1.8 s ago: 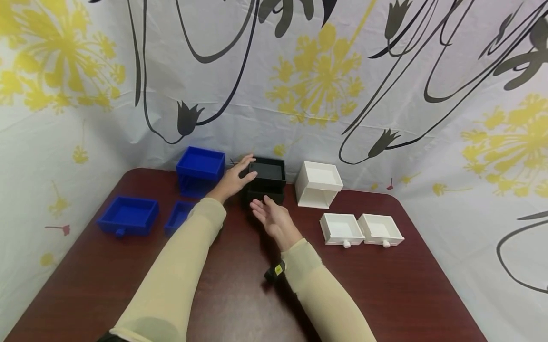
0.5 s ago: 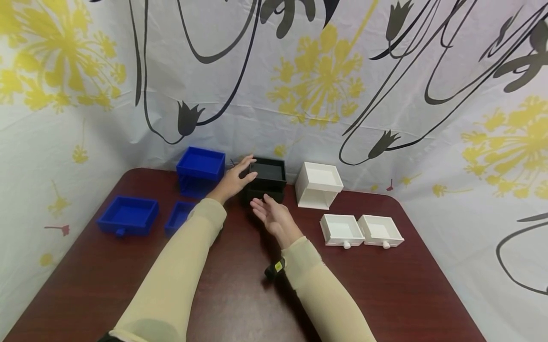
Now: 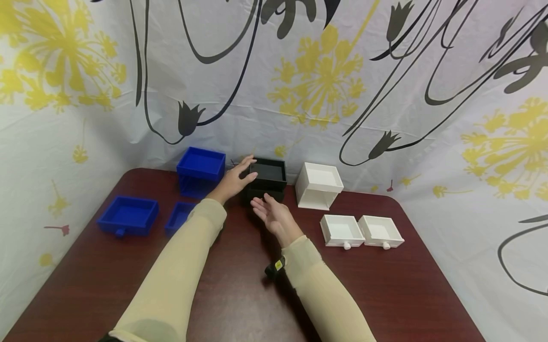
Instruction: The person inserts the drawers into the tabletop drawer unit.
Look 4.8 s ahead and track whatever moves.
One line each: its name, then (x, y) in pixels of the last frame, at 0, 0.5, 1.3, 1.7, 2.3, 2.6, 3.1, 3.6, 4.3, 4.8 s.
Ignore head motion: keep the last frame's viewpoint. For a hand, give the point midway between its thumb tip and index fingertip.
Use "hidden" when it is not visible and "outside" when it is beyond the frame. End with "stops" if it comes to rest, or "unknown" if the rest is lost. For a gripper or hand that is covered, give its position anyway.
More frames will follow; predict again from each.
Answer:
left hand: (262, 166) (262, 166) (262, 166) (262, 166) (262, 166) (263, 165) (264, 170) (263, 171) (260, 169) (196, 186)

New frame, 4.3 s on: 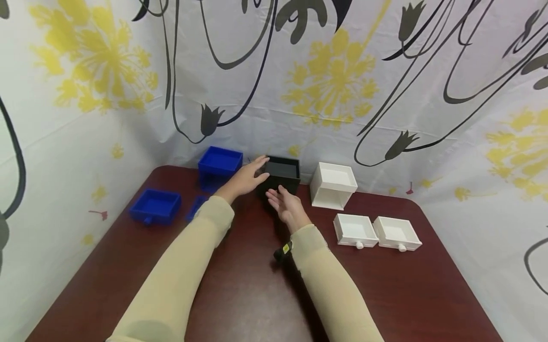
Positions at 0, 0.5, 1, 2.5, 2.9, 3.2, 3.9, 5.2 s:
left hand: (274, 167) (215, 181) (198, 223) (210, 225) (210, 226) (210, 226) (210, 226) (209, 218)
right hand: (283, 186) (284, 185) (284, 186) (284, 186) (261, 172) (237, 147) (235, 155) (235, 157)

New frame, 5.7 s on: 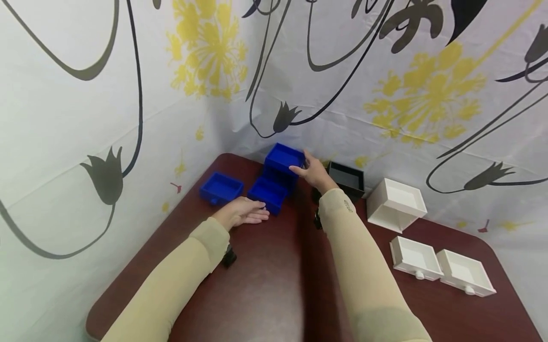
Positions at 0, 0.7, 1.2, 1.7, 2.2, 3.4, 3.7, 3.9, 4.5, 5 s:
left hand: (270, 206) (276, 203) (277, 200) (278, 200) stops

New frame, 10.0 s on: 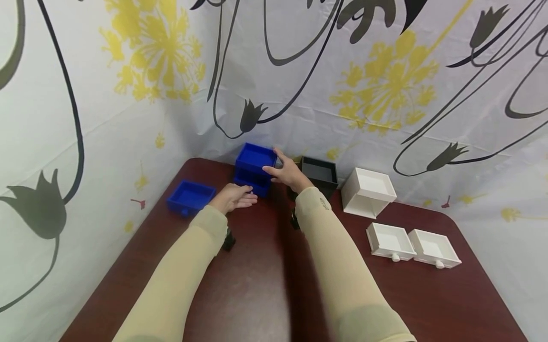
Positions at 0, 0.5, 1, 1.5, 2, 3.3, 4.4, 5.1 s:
blue drawer: (191, 198) (191, 198) (191, 198) (191, 198) (191, 198) (194, 194) (247, 186) (249, 185)
left hand: (256, 189) (257, 187) (257, 187) (254, 199) (195, 212) (196, 205) (246, 198) (251, 197)

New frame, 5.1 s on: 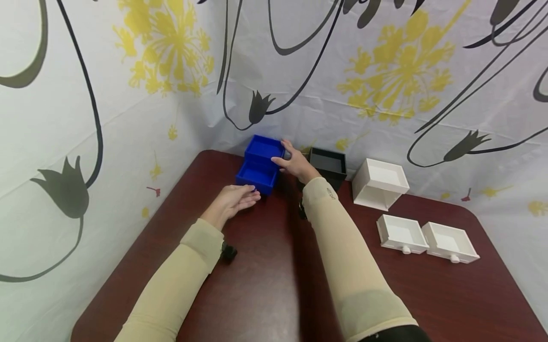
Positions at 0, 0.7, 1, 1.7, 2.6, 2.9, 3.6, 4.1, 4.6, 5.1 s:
left hand: (259, 188) (257, 185) (257, 185) (261, 182) (264, 179) (263, 179) (264, 177) stops

